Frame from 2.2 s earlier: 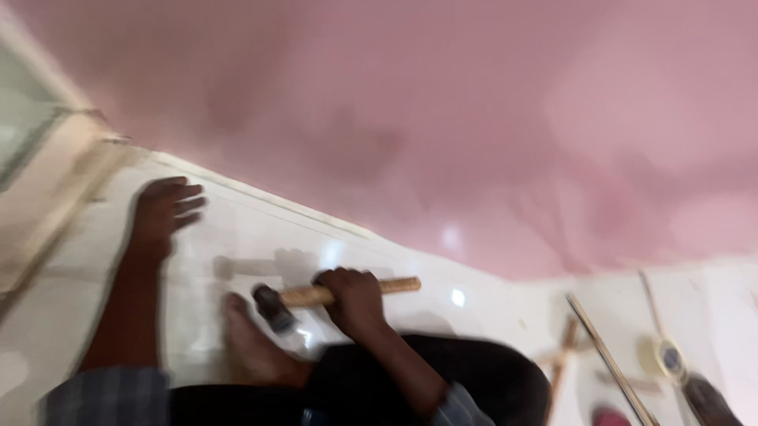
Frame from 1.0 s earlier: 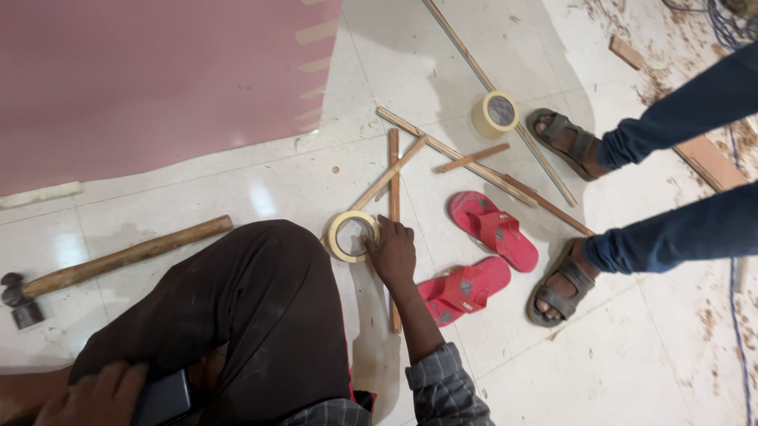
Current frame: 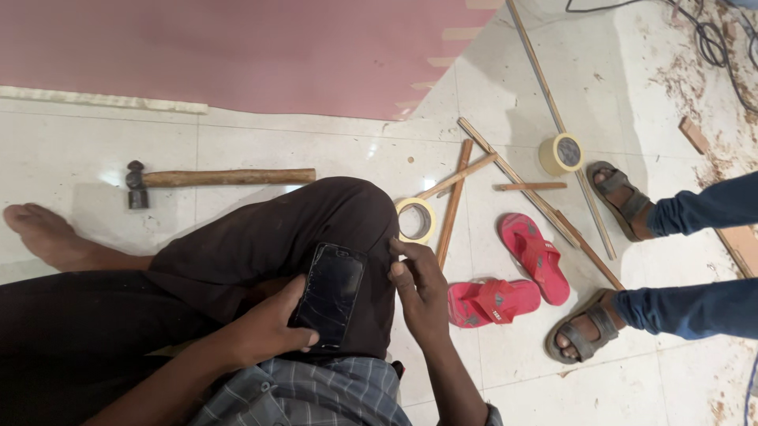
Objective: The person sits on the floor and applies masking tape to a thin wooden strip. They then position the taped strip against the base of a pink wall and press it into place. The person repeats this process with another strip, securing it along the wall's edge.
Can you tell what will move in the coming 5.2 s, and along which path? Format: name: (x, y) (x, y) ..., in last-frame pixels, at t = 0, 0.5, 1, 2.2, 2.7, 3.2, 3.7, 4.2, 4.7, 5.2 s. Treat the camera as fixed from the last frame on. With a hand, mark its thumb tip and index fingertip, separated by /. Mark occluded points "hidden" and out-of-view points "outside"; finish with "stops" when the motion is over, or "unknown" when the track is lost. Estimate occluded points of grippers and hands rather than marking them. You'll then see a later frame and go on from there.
black smartphone: (328, 296) (335, 354) (374, 373) hidden hidden hidden hidden hidden hidden hidden
narrow masking tape roll: (412, 221) (412, 221) (442, 231) (302, 164) (291, 188) (286, 213) stops
thin brown wooden strip: (454, 179) (454, 179) (454, 179) (402, 139) (383, 120) (298, 114) stops
left hand: (321, 335)/(318, 277) (317, 346)/(334, 335) (360, 329)/(369, 317) (294, 182)/(283, 156) (280, 201)/(275, 191) (264, 165)/(254, 123) (277, 163)/(262, 124) (276, 159)/(259, 120) (267, 160)/(251, 124) (265, 158)/(251, 120)
right hand: (395, 262)/(392, 243) (379, 373)/(375, 360) (436, 266)/(438, 244) (375, 144)/(377, 138) (356, 121)/(358, 122) (309, 142)/(315, 137) (321, 147)/(333, 120) (320, 150)/(330, 119) (324, 151)/(330, 121) (330, 150)/(332, 126)

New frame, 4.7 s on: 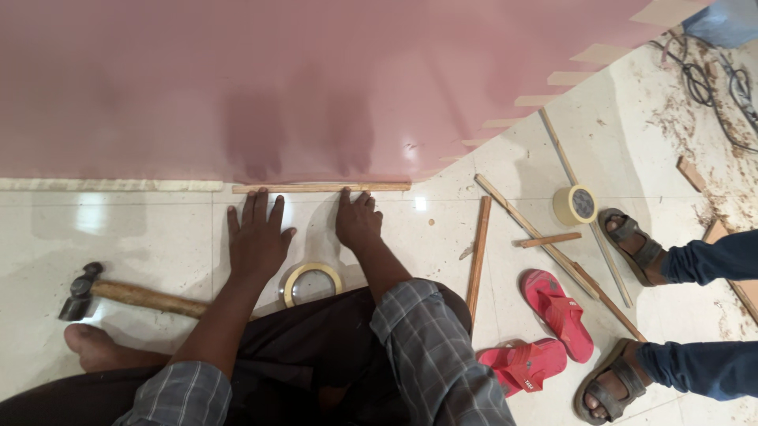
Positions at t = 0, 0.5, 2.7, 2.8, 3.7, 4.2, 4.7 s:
thin brown wooden strip: (321, 187) (323, 185) (286, 233) (267, 234) (357, 234) (398, 252) (398, 252)
pale-edged wooden strip: (535, 237) (535, 237) (535, 237) (535, 237) (538, 227) (564, 209) (566, 206)
short wooden strip: (550, 239) (550, 239) (550, 239) (550, 239) (550, 239) (619, 213) (544, 281)
left hand: (295, 230)/(278, 197) (292, 228)/(278, 193) (206, 239)/(204, 212) (233, 247)/(232, 220) (349, 227)/(347, 223) (403, 242)/(396, 237) (375, 246)/(379, 235)
right hand: (347, 216)/(350, 186) (352, 215)/(352, 191) (314, 243)/(318, 232) (304, 252)/(307, 240) (528, 226)/(531, 210) (566, 213)/(566, 197) (560, 208)/(562, 199)

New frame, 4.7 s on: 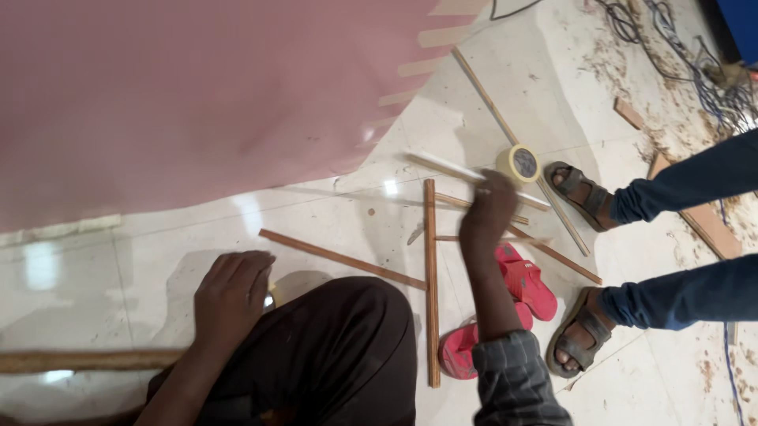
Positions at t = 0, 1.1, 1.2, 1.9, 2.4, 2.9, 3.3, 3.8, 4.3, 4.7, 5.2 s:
narrow masking tape roll: (271, 297) (271, 297) (271, 297) (241, 312) (225, 294) (187, 320) (214, 290) (147, 282) (134, 345) (143, 285) (153, 264)
thin brown wooden strip: (343, 259) (343, 259) (343, 259) (343, 259) (341, 218) (8, 219) (53, 232) (176, 256) (118, 257) (98, 277) (160, 305)
pale-edged wooden strip: (476, 180) (238, 215) (243, 218) (428, 232) stops
left hand: (267, 269)/(271, 257) (224, 266)/(192, 233) (227, 266)/(196, 235) (244, 302)/(235, 271) (224, 284)/(199, 267) outside/(27, 224) outside (135, 346)/(128, 291) (69, 320)/(102, 276) (26, 297)/(83, 266) (119, 302)/(133, 304)
right hand: (466, 185)/(466, 175) (314, 232)/(290, 205) (314, 228)/(297, 204) (415, 260)/(419, 245) (402, 266)/(407, 263) (200, 277)/(205, 268) (236, 315)/(232, 301) (184, 237)/(165, 255) (147, 320)/(161, 296) (166, 273)/(173, 229) (143, 277)/(158, 267)

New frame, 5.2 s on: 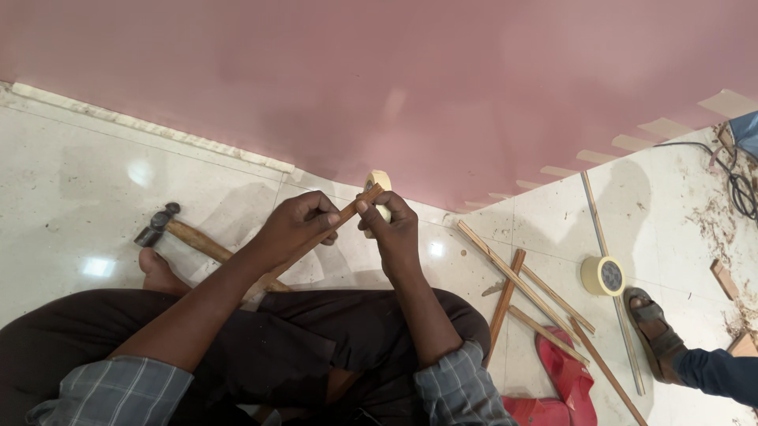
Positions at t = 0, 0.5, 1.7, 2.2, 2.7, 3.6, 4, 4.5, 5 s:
narrow masking tape roll: (377, 199) (374, 201) (340, 205) (352, 210) (367, 203) (375, 206) (373, 210) (377, 208) (372, 215)
thin brown wooden strip: (314, 239) (313, 245) (297, 217) (298, 202) (283, 192) (254, 215) (256, 216) (254, 219) (248, 225)
left hand: (339, 215)/(335, 222) (331, 205)/(336, 224) (338, 207)/(330, 181) (313, 168)/(330, 173) (319, 181)/(317, 173) (331, 193)/(341, 168) (342, 193)/(347, 175) (349, 191)/(351, 177) (350, 190)/(343, 186)
right hand: (360, 205)/(362, 205) (361, 208)/(361, 211) (328, 248)/(365, 198) (362, 205)/(366, 185) (372, 213)/(382, 190) (370, 219)/(387, 199) (364, 220)/(383, 199) (368, 220)/(388, 201) (364, 229)/(384, 208)

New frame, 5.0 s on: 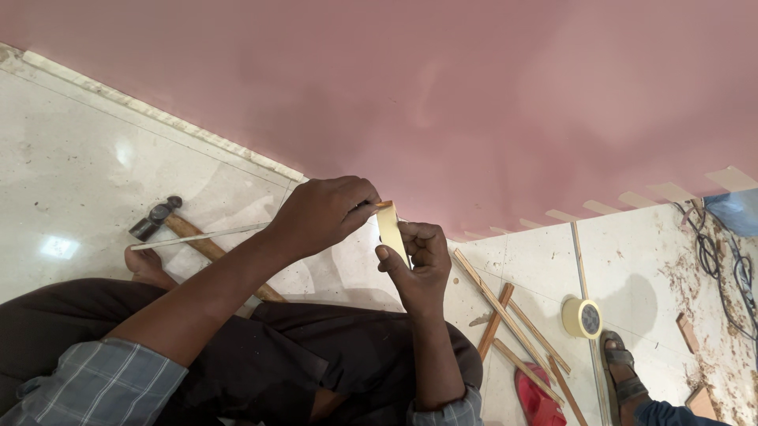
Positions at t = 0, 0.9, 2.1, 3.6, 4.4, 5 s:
narrow masking tape roll: (392, 235) (400, 224) (387, 229) (379, 224) (387, 224) (392, 232)
left hand: (374, 208)/(366, 202) (372, 207)/(367, 202) (358, 205)/(360, 204) (357, 205)/(349, 202) (354, 204)/(360, 188) (366, 215)/(374, 198)
right hand: (381, 248)/(403, 230) (361, 251)/(388, 235) (370, 259)/(388, 240) (375, 251)/(387, 225) (379, 236)/(391, 211) (383, 233)/(402, 220)

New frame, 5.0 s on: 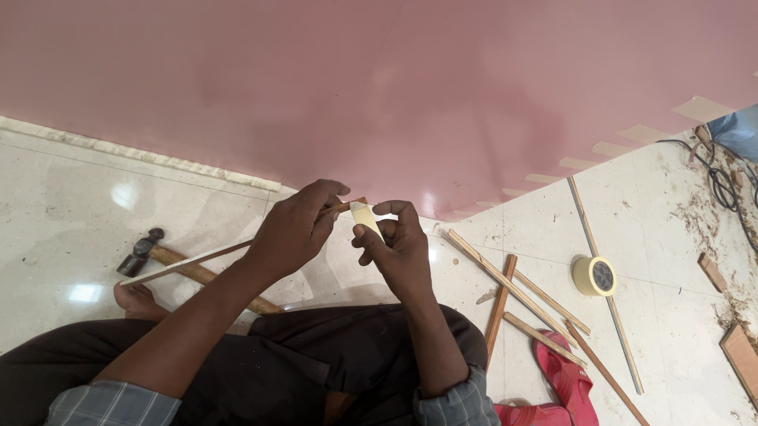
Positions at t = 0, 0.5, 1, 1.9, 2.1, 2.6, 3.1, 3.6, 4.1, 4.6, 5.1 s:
narrow masking tape roll: (367, 225) (367, 227) (367, 232) (358, 222) (362, 217) (374, 212) (360, 206) (349, 229) (345, 238) (345, 240) (346, 221)
thin brown wooden strip: (246, 244) (245, 245) (242, 247) (219, 240) (216, 238) (215, 259) (185, 270) (186, 252) (179, 245) (186, 245) (210, 272)
left hand: (337, 213)/(342, 195) (337, 218)/(352, 203) (350, 216)/(344, 209) (362, 238)/(347, 235) (366, 250)/(352, 246) (361, 257)/(350, 252) (329, 219)/(321, 207) (316, 191)/(310, 190) (328, 198)/(317, 194) (332, 202)/(324, 199) (340, 247)/(335, 229)
right hand: (357, 227)/(376, 210) (356, 226)/(375, 211) (357, 230)/(374, 217) (366, 251)/(356, 218) (382, 236)/(367, 208) (398, 210)/(386, 204) (378, 230)/(376, 214) (364, 233)/(350, 246) (358, 230)/(352, 206) (350, 225)/(345, 214) (351, 235)/(345, 210)

